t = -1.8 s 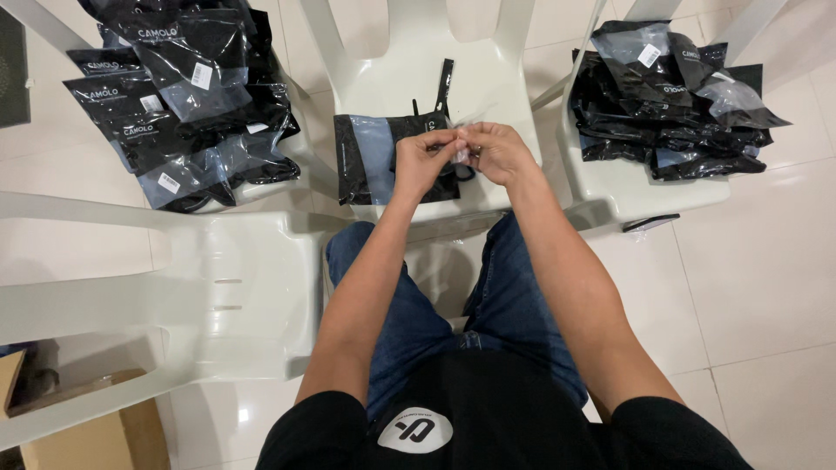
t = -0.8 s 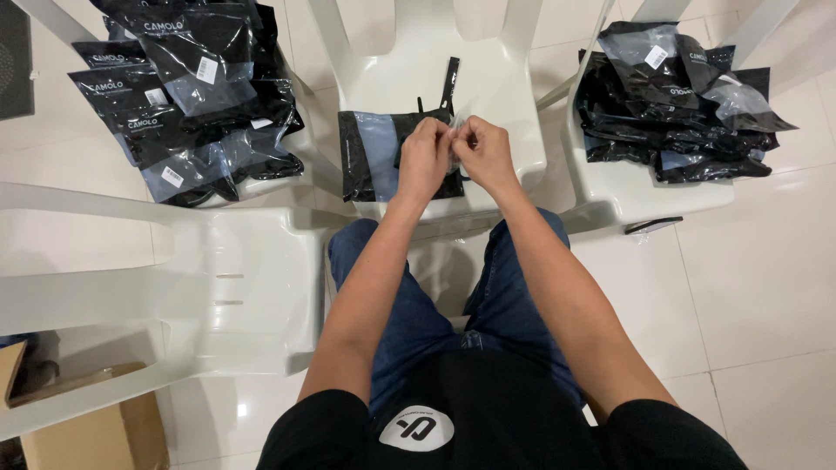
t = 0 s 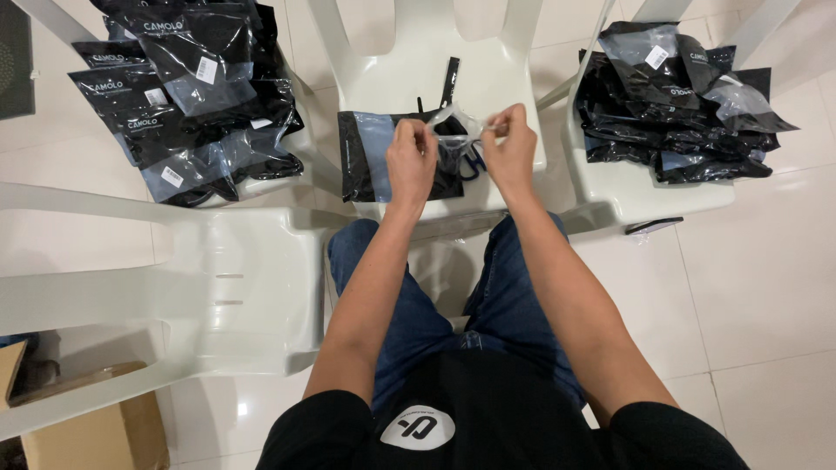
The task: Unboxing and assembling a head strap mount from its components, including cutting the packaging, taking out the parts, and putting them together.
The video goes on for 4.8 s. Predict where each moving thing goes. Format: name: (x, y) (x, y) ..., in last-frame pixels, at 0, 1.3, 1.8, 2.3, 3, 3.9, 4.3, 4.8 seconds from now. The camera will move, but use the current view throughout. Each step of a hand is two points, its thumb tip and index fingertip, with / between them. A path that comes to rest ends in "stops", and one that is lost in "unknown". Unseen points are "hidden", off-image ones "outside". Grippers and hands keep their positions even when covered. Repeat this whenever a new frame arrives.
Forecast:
clear plastic bag: (456, 136) (436, 116) (436, 108) (401, 98) (459, 136) hidden hidden hidden
black phone clamp: (451, 151) (437, 125) (436, 123) (452, 129) hidden (484, 144) (469, 136) (450, 126)
black thumb screw: hidden hidden hidden hidden (401, 84) (401, 84) (401, 84) (439, 100)
left hand: (427, 124)/(427, 135) (459, 80)/(420, 109) (438, 65)/(438, 81) (371, 50)/(387, 59) (419, 113)/(429, 111) (477, 135)/(485, 128) (414, 151)/(400, 125) (417, 165)/(406, 134)
right hand: (491, 132)/(496, 124) (454, 122)/(435, 115) (424, 144)/(430, 128) (451, 141)/(467, 144) (505, 153)/(506, 112) (474, 150)/(472, 129) (391, 98)/(383, 80) (394, 100)/(387, 76)

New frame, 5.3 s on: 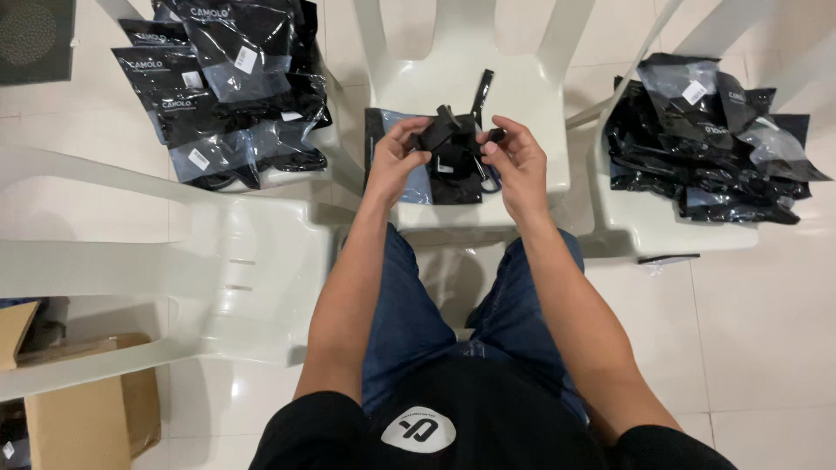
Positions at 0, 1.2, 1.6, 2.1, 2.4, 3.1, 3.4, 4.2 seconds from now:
black phone clamp: (439, 131) (418, 120) (423, 120) (423, 124) (423, 122) (433, 129) (425, 129) (420, 131)
black thumb screw: (494, 134) (452, 144) (451, 143) (462, 152) (465, 155) (453, 166) hidden hidden
left hand: (438, 159)/(434, 119) (393, 113)/(429, 95) (396, 116)/(419, 85) (391, 118)/(410, 85) (390, 119)/(409, 83) (403, 131)/(420, 92) (392, 126)/(410, 92) (388, 130)/(405, 98)
right hand: (489, 150)/(497, 126) (442, 165)/(462, 135) (443, 166)/(465, 140) (455, 162)/(463, 150) (457, 162)/(465, 150) (465, 167)/(468, 157) (454, 173)/(460, 154) (452, 160)/(459, 157)

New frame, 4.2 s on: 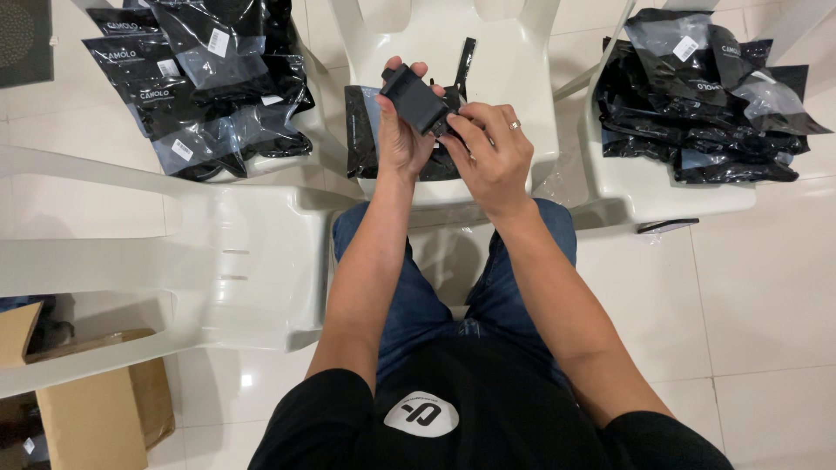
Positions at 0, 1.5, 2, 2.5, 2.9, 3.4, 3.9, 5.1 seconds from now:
black phone clamp: (414, 99) (426, 90) (424, 88) (427, 79) stops
left hand: (380, 98)/(398, 62) (396, 79)/(421, 52) (399, 78)/(424, 54) (436, 105)/(420, 62) (438, 102)/(420, 68) (438, 89)/(417, 65) (440, 85)/(420, 63) (446, 86)/(432, 58)
right hand: (447, 129)/(454, 127) (421, 137)/(455, 98) (439, 123)/(445, 104) (443, 117)/(451, 114) (444, 117)/(458, 120) (436, 116)/(451, 116) (448, 118)/(452, 102) (447, 116)/(456, 116)

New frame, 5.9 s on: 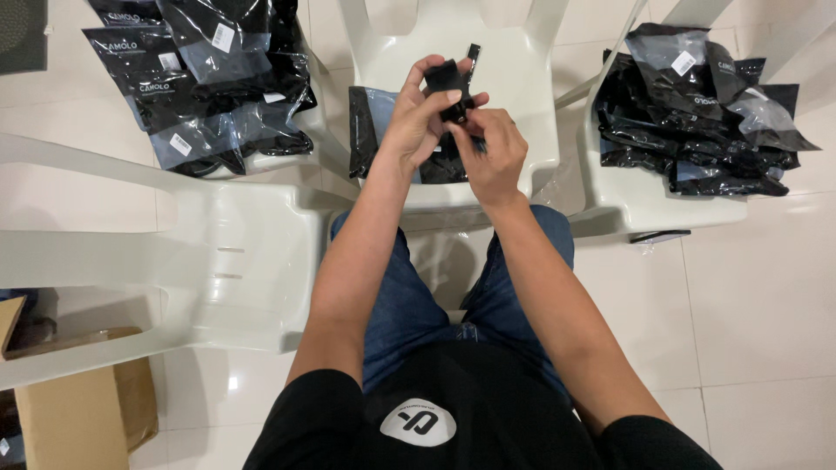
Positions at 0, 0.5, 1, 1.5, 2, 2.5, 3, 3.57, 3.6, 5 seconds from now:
black phone clamp: (447, 86) (451, 84) (454, 80) (449, 78) (445, 81) (461, 84) (464, 104) (460, 102) stops
black thumb screw: (475, 138) (478, 139) (484, 134) (479, 135) (466, 140) hidden hidden (495, 98) (496, 98) (494, 110)
black head strap: hidden hidden hidden hidden hidden (433, 98) (430, 112) stops
left hand: (462, 99)/(446, 70) (465, 102)/(448, 69) (458, 77)/(440, 37) (462, 87)/(442, 56) (460, 77)/(450, 52) (470, 136)/(444, 63) (466, 131)/(453, 91) stops
right hand: (454, 128)/(470, 126) (461, 130)/(473, 130) (469, 119)/(483, 117) (461, 120)/(473, 125) (442, 135)/(469, 114) (500, 84)/(489, 94) (503, 99)/(491, 96) (503, 114)/(503, 108) (507, 112)/(506, 104) (488, 122)/(489, 108)

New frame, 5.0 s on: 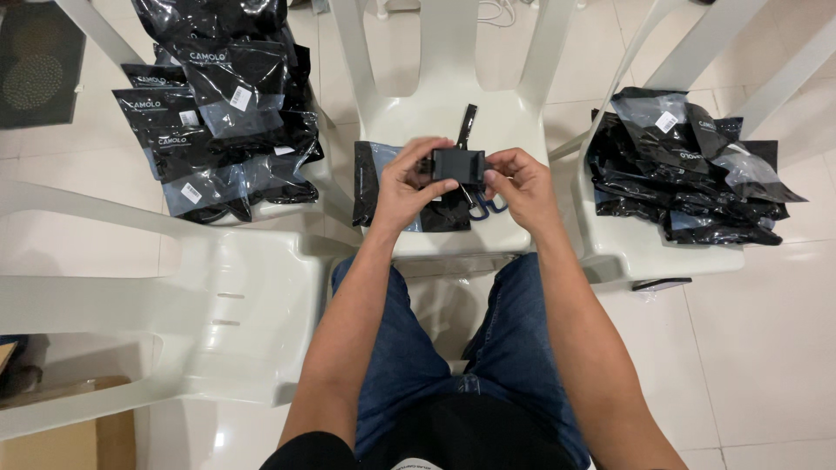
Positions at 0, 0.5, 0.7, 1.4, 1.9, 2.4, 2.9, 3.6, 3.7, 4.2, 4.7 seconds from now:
black phone clamp: (457, 166) (445, 174) (429, 190) (459, 105) (472, 132) (486, 132) (489, 128) (492, 122) (508, 125) (442, 190) (476, 190)
black head strap: (426, 171) (434, 167) (422, 175) (456, 146) (449, 158) (450, 153) (441, 157) (452, 164) (465, 143) (420, 151) (434, 141)
left hand: (461, 189)/(450, 149) (447, 173)/(429, 141) (436, 181)/(424, 154) (472, 194)/(450, 186) (409, 146)/(431, 138) (418, 155)/(431, 126) (431, 158)/(440, 127) (451, 180)/(474, 180) (411, 168)/(450, 173) (422, 84)/(423, 87) (414, 76)/(410, 74)
right hand: (486, 178)/(486, 165) (456, 190)/(450, 161) (440, 190)/(431, 167) (496, 118)/(487, 102) (479, 171)/(488, 138) (492, 165)/(484, 146) (483, 158)/(467, 147) (509, 133)/(502, 129) (531, 126)/(525, 129) (468, 197)/(464, 194) (503, 198)/(500, 210)

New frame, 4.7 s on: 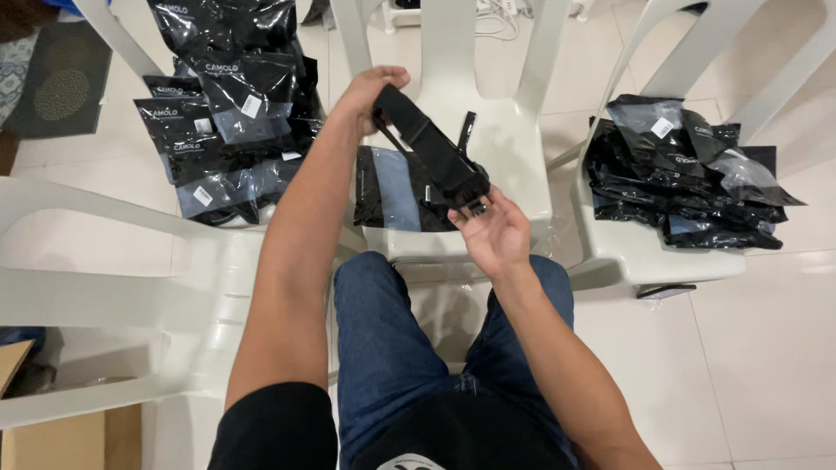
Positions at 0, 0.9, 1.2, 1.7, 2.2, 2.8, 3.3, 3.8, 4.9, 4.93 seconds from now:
black phone clamp: (468, 189) (454, 163) (450, 154) (446, 166) (459, 176) (464, 170) (507, 152) (469, 160) hidden hidden
black head strap: (428, 144) (441, 161) (450, 190) (460, 202) (465, 214) (479, 218) (466, 199) (433, 127) (457, 125) (457, 126)
left hand: (411, 83)/(407, 82) (424, 149)/(429, 132) (424, 172)/(431, 141) (439, 195)/(461, 159) (460, 214)/(459, 170) (440, 199)/(446, 162) (449, 216)/(463, 175) (412, 128)/(443, 69) (416, 68)/(416, 57) (415, 75)/(414, 60)
right hand: (494, 198)/(491, 209) (485, 152)/(475, 153) (463, 180)/(451, 153) (454, 177)/(457, 178) (479, 179)/(474, 178) (507, 183)/(498, 179) (519, 171)/(522, 164) (440, 176)/(472, 127) (520, 124)/(500, 134) (521, 124)/(492, 132)

